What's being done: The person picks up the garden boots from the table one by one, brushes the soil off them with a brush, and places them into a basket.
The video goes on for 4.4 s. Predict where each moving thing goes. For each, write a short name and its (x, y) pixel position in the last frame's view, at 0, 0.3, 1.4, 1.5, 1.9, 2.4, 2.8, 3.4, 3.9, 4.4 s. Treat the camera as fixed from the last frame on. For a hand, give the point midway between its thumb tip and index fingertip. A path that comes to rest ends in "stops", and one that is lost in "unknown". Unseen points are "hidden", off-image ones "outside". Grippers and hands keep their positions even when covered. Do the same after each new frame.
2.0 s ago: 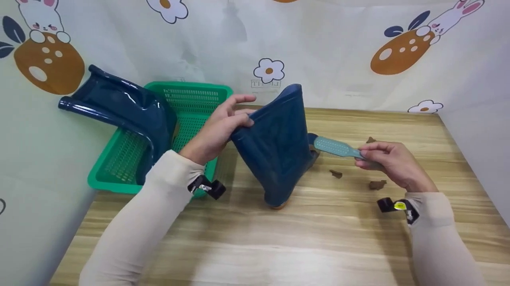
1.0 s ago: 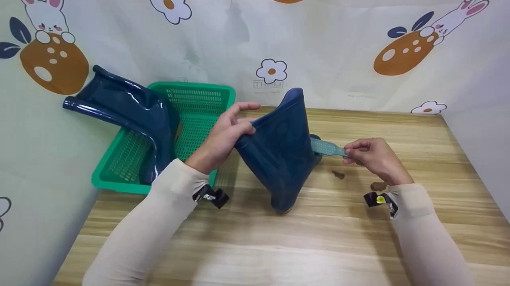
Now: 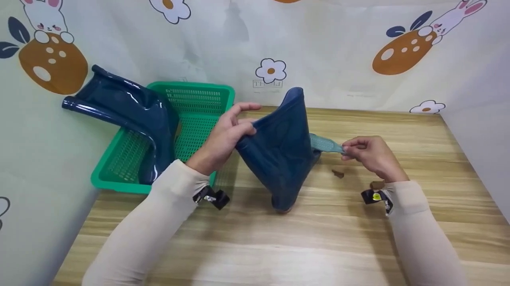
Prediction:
dark blue rubber boot: (281, 151) (280, 151) (281, 151) (282, 151) (282, 151) (282, 150) (278, 145) stops
teal scrub brush: (331, 145) (330, 140) (328, 150) (330, 145) (330, 148) (329, 146) (328, 155) (335, 148) stops
left hand: (253, 121) (252, 121) (252, 122) (253, 122) (254, 121) (259, 130) (249, 116) (245, 119) stops

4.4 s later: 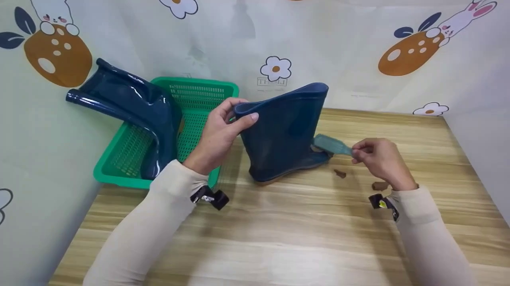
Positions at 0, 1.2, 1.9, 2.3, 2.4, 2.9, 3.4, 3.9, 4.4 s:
teal scrub brush: (339, 147) (338, 145) (334, 150) (346, 143) (338, 144) (358, 140) (368, 154) (347, 149) (355, 149)
right hand: (348, 154) (346, 153) (348, 152) (358, 148) (349, 149) (370, 147) (380, 158) (363, 154) (372, 154)

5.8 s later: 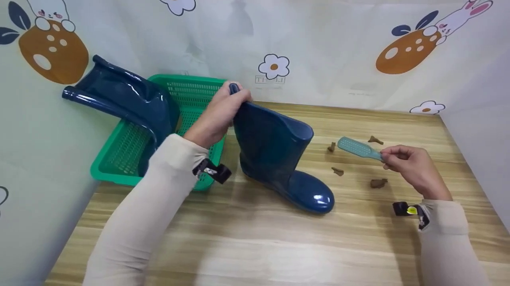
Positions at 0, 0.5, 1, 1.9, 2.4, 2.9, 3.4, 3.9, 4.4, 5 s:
teal scrub brush: (365, 150) (364, 150) (366, 151) (325, 139) (317, 140) (315, 143) (313, 141) (307, 145) (315, 138) (304, 134)
flat brown soil clump: hidden hidden hidden (281, 138) (281, 138) (281, 138) (281, 138) (281, 138) (285, 130) (274, 122)
left hand: (244, 97) (239, 109) (244, 99) (252, 106) (248, 106) (248, 107) (246, 108) stops
right hand: (378, 158) (378, 158) (380, 159) (341, 146) (331, 145) (329, 148) (327, 148) (323, 151) (328, 145) (318, 144)

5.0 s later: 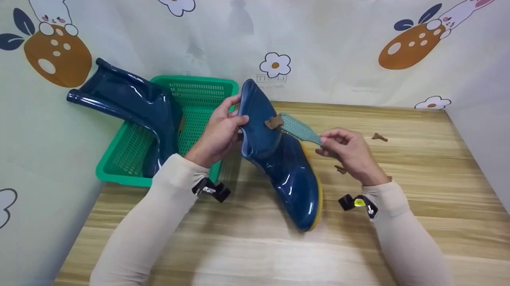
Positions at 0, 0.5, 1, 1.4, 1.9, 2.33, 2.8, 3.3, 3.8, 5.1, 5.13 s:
dark blue rubber boot: (276, 157) (275, 157) (275, 157) (277, 156) (278, 155) (281, 155) (281, 155) (281, 154) (282, 154) (283, 149) (281, 148)
teal scrub brush: (306, 133) (315, 143) (320, 145) (345, 143) (359, 153) (372, 156) (390, 159) (400, 161) (401, 166) (400, 174) (400, 174)
flat brown soil clump: (274, 122) (285, 138) (290, 139) (315, 136) (331, 145) (345, 149) (361, 151) (372, 149) (380, 149) stops
left hand: (244, 107) (241, 107) (240, 107) (243, 106) (246, 104) (250, 103) (251, 103) (251, 103) (254, 103) (263, 91) (262, 90)
right hand: (320, 142) (327, 150) (333, 152) (355, 153) (369, 163) (383, 166) (403, 167) (412, 171) (406, 182) (398, 167) (398, 167)

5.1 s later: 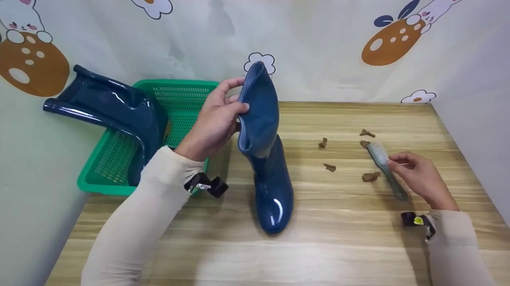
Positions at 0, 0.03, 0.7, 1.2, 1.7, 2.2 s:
dark blue rubber boot: (266, 151) (265, 151) (242, 116) (217, 104) (188, 90) hidden
left hand: (243, 94) (242, 93) (205, 50) (168, 26) (125, 4) unknown

